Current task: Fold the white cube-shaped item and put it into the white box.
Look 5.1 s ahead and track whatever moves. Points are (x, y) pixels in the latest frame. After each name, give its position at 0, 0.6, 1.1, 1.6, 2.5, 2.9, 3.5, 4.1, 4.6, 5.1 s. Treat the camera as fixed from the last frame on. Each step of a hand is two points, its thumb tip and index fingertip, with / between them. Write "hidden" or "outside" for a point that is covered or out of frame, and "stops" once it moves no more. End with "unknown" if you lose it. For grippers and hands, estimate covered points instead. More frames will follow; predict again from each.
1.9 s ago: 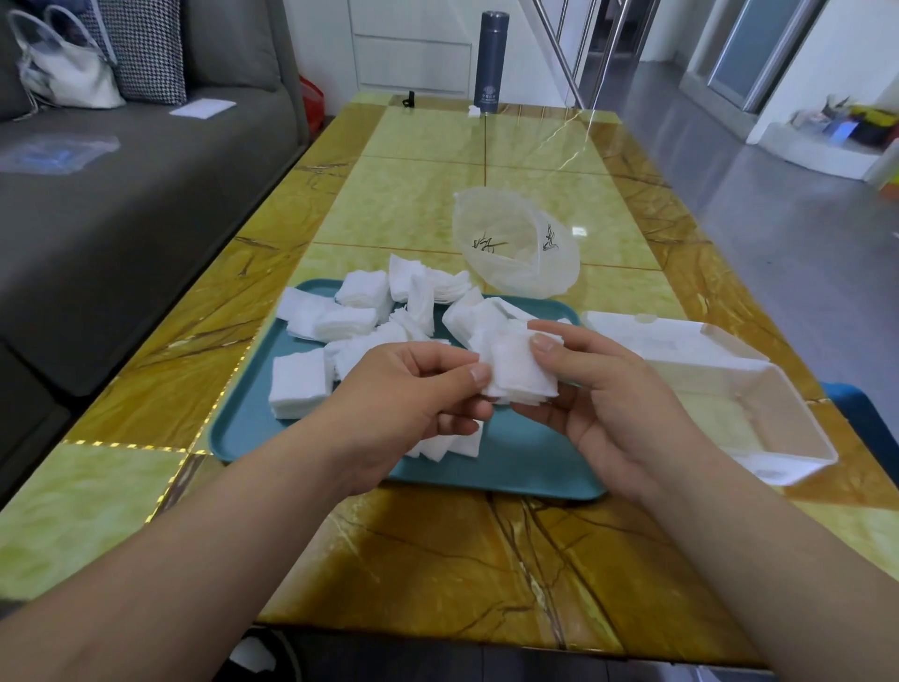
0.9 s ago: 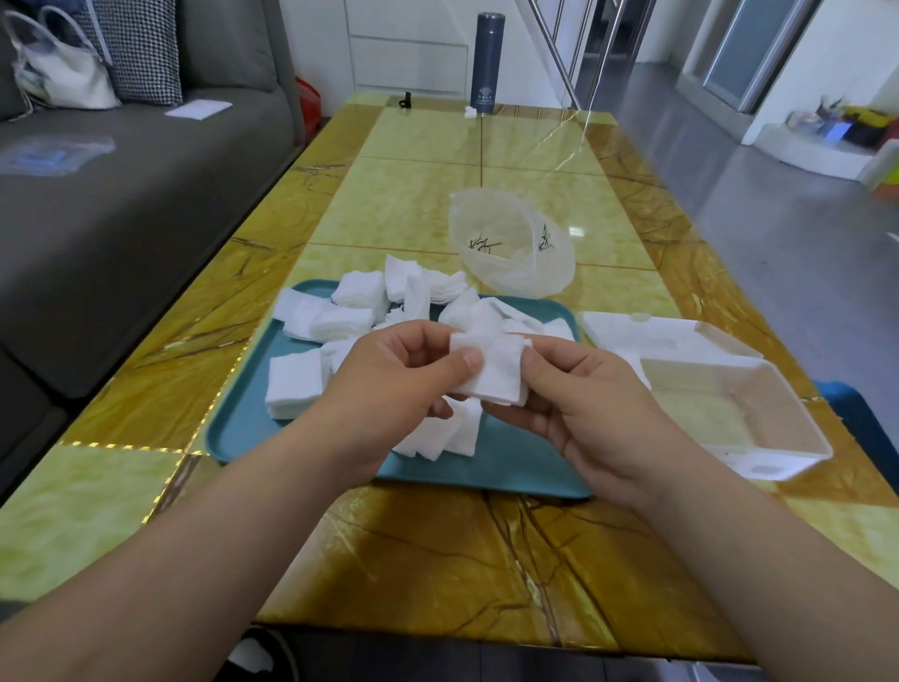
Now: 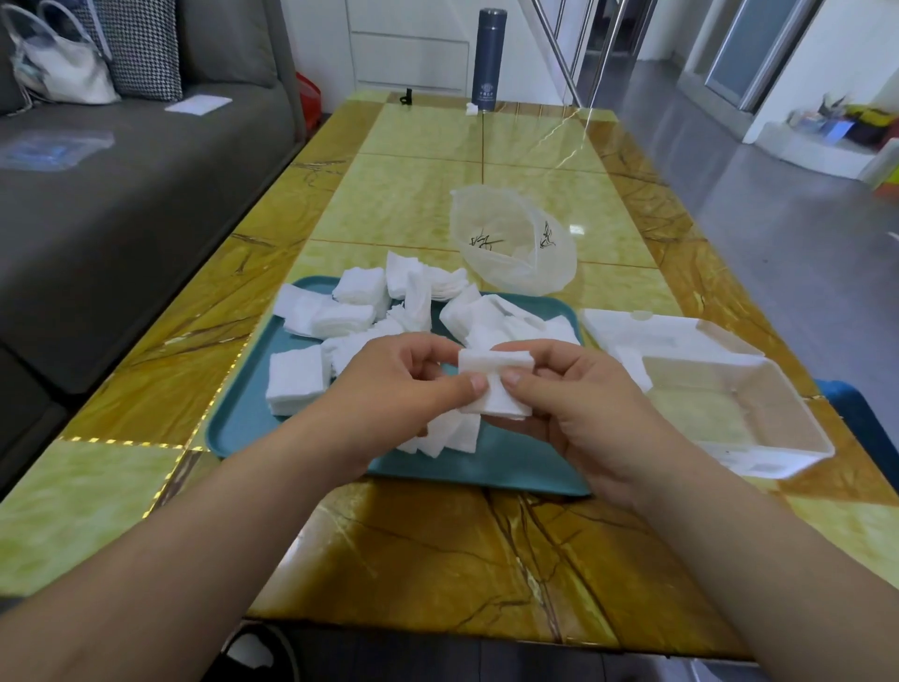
white cotton pad stack: (496, 381) (493, 392) (513, 361) (483, 372) (485, 381) (494, 384) (501, 395) (488, 394) (487, 388) (501, 366)
white cotton pad: (426, 440) (413, 419) (420, 355) (466, 390) hidden hidden hidden hidden hidden hidden
left hand: (480, 377)/(473, 357) (440, 446)/(420, 395) (415, 360)/(416, 372) (455, 383)/(452, 362) (474, 385)/(454, 360) (482, 390)/(473, 360) (473, 412)/(479, 391) (474, 389)/(475, 376) (478, 395)/(465, 359) (494, 370)/(491, 380)
right hand: (506, 379)/(495, 358) (492, 392)/(487, 385) (514, 365)/(509, 359) (486, 379)/(469, 363) (500, 373)/(462, 366) (500, 363)/(472, 361) (524, 349)/(497, 362) (517, 363)/(482, 368) (498, 400)/(477, 374) (513, 351)/(503, 319)

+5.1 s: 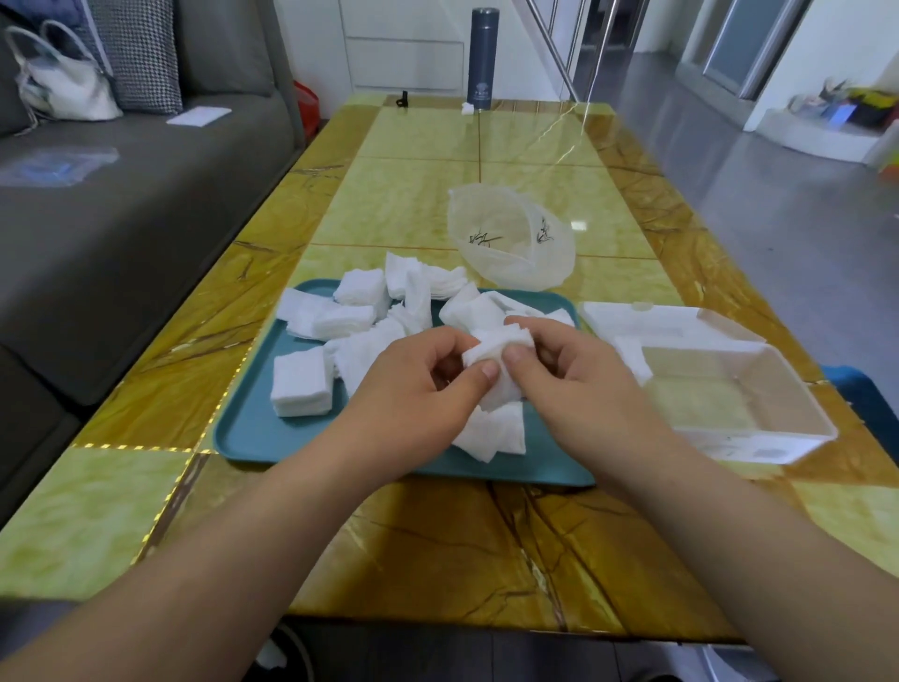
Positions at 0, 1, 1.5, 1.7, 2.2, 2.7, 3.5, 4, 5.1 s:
white cotton pad stack: (499, 360) (690, 369) (646, 374) (647, 368) (648, 363) stops
white cotton pad bunch: (493, 430) (493, 430) (493, 430) (493, 430) (493, 430) (486, 426) (493, 372) (515, 355) (498, 365)
left hand: (492, 364)/(490, 375) (645, 394)/(627, 337) (640, 398)/(622, 347) (637, 399)/(621, 352) (495, 388)/(498, 354) (489, 439)/(468, 390) (507, 410)/(499, 349) (472, 393)/(485, 382) (485, 369)/(479, 369)
right hand: (511, 345)/(500, 314) (685, 351)/(704, 383) (671, 381)/(658, 369) (672, 371)/(651, 342) (608, 377)/(565, 321) (510, 417)/(496, 392) (500, 367)/(507, 369) (549, 330)/(548, 344) (505, 370)/(499, 354)

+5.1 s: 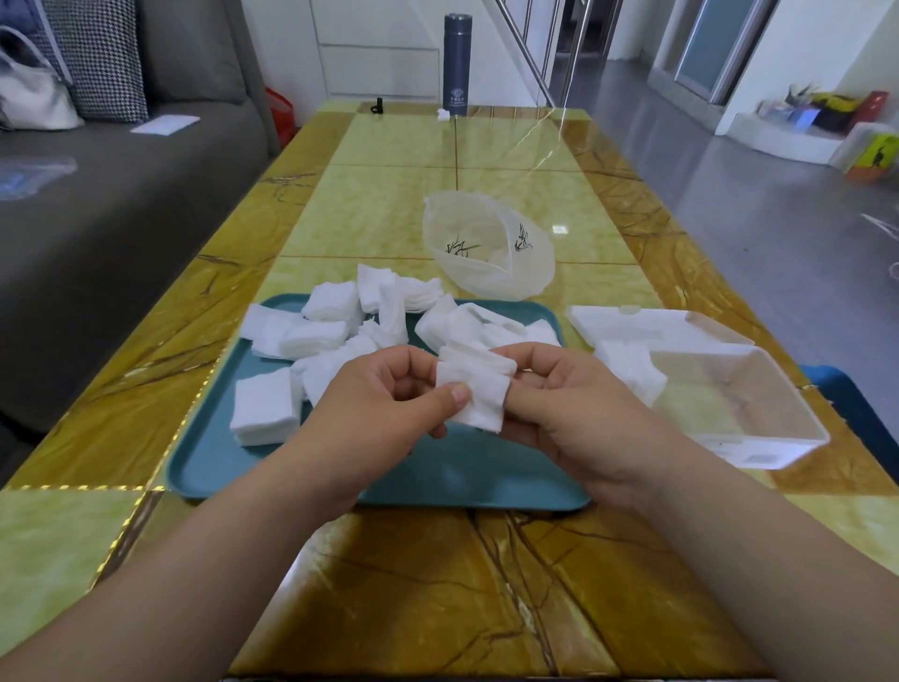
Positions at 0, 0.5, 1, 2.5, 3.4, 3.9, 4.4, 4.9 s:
white cotton pad bunch: (475, 385) (472, 385) (487, 384) (467, 414) (468, 396) (460, 396) (456, 410) (453, 418)
left hand: (461, 389)/(455, 388) (463, 383)/(435, 361) (468, 390)/(447, 384) (454, 421)/(449, 404) (453, 388)/(478, 392) (454, 387)/(464, 393) (469, 401)/(482, 399) (457, 407)/(463, 387)
right hand: (483, 389)/(477, 371) (487, 382)/(472, 369) (509, 361)/(490, 362) (488, 413)/(485, 393) (492, 387)/(478, 369) (479, 394)/(473, 373) (490, 405)/(445, 379) (480, 411)/(471, 405)

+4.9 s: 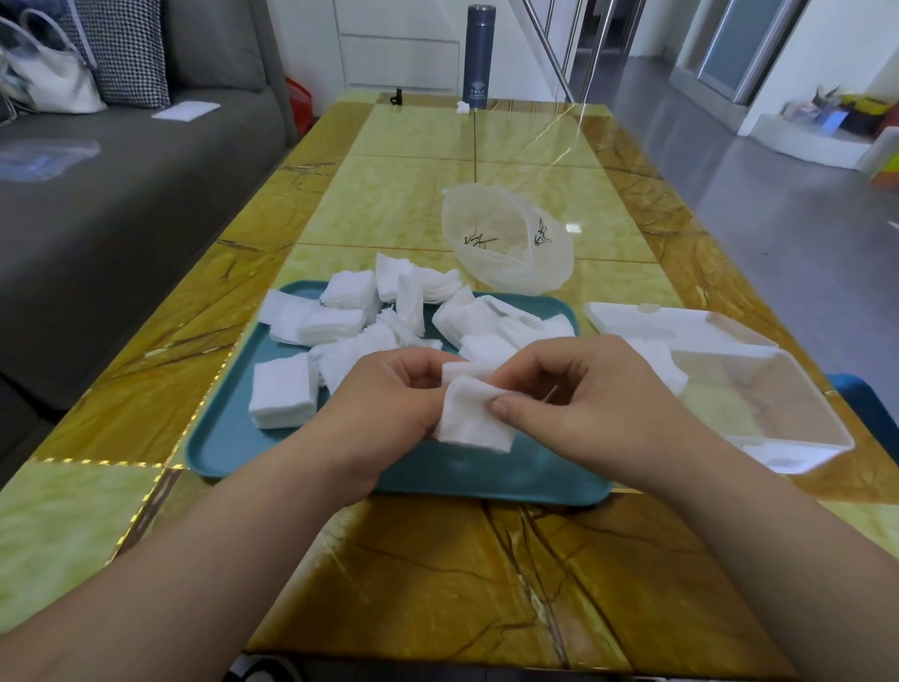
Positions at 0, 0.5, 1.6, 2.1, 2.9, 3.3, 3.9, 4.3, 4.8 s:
white cotton pad bunch: (475, 408) (492, 407) (503, 376) (614, 350) (712, 385) (669, 387) (654, 368) (694, 379) (694, 379)
thin white cotton pad stack: hidden hidden hidden hidden hidden hidden hidden (551, 352) (534, 364)
thick white cotton pad stack: (487, 350) (487, 350) (487, 350) (487, 350) (487, 350) (487, 350) (535, 363) (525, 415) (511, 415)
left hand: (474, 399)/(481, 379) (477, 409)/(506, 394) (486, 387)/(500, 382) (573, 363)/(573, 358) (659, 404)/(630, 353) (659, 405)/(628, 352) (524, 384)/(525, 340) (507, 424)/(512, 374) (484, 414)/(523, 354)
right hand: (498, 403)/(491, 396) (505, 397)/(504, 390) (511, 385)/(519, 377) (626, 354)/(642, 370) (719, 370)/(744, 405) (683, 394)/(714, 416) (694, 368)/(654, 339) (562, 376)/(531, 341) (527, 374)/(505, 345)

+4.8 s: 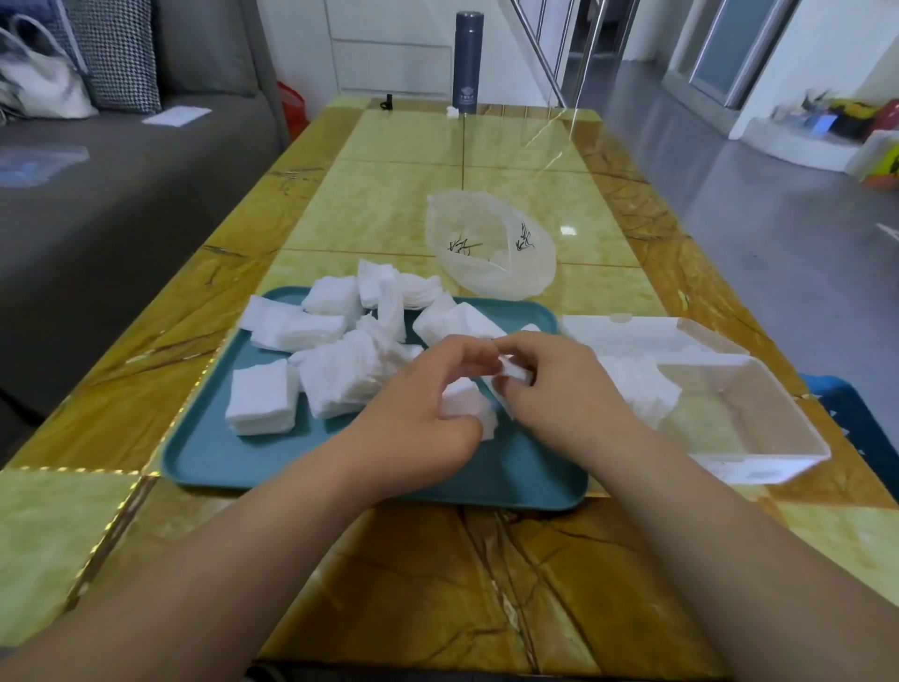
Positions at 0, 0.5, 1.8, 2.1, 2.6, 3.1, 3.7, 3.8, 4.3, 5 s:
thin white cotton pad stack: (511, 370) (473, 363) (496, 392) (508, 385) (488, 404) (488, 402) (501, 376) (501, 377) (496, 391) (475, 372)
left hand: (461, 421)/(499, 361) (457, 360)/(458, 340) (467, 389)/(471, 382) (465, 391)/(469, 385) (467, 395)/(477, 356) (468, 386)/(470, 355) (467, 397)/(476, 361) (465, 397)/(474, 362) (474, 394)/(487, 377) (459, 357)/(470, 354)
right hand: (506, 380)/(485, 351) (494, 374)/(487, 320) (521, 371)/(504, 360) (538, 359)/(523, 351) (516, 375)/(495, 368) (489, 399)/(490, 373) (518, 357)/(504, 353) (515, 357)/(500, 354) (506, 357)/(491, 349) (495, 369)/(487, 373)

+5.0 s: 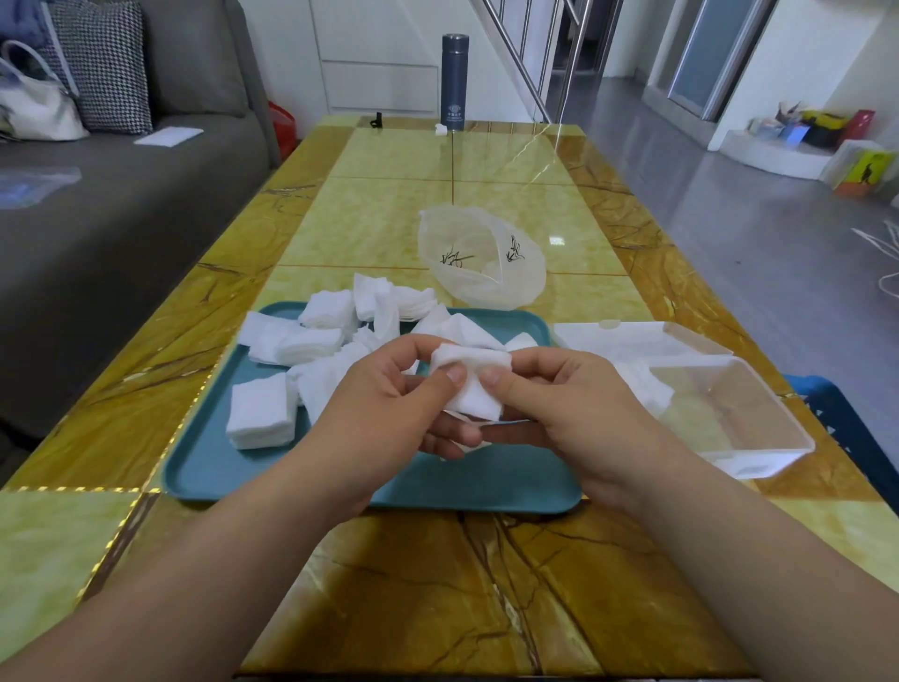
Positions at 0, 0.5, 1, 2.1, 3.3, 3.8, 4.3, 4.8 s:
thin white cotton pad stack: (471, 380) (504, 373) (513, 362) (475, 379) stops
white cotton pad: hidden (452, 404) (445, 389) (463, 386) (468, 384) (459, 379) (462, 377) (465, 376)
left hand: (455, 365)/(465, 362) (451, 408)/(442, 381) (426, 382)/(442, 366) (442, 386)/(444, 370) (439, 380)/(432, 379) (435, 374)/(427, 372) (431, 366)/(422, 371) (442, 366)/(432, 366)
right hand: (489, 375)/(482, 380) (520, 367)/(513, 365) (528, 356)/(523, 351) (486, 373)/(460, 362) (500, 359)/(472, 366) (488, 363)/(460, 369) (496, 358)/(474, 368) (494, 365)/(473, 370)

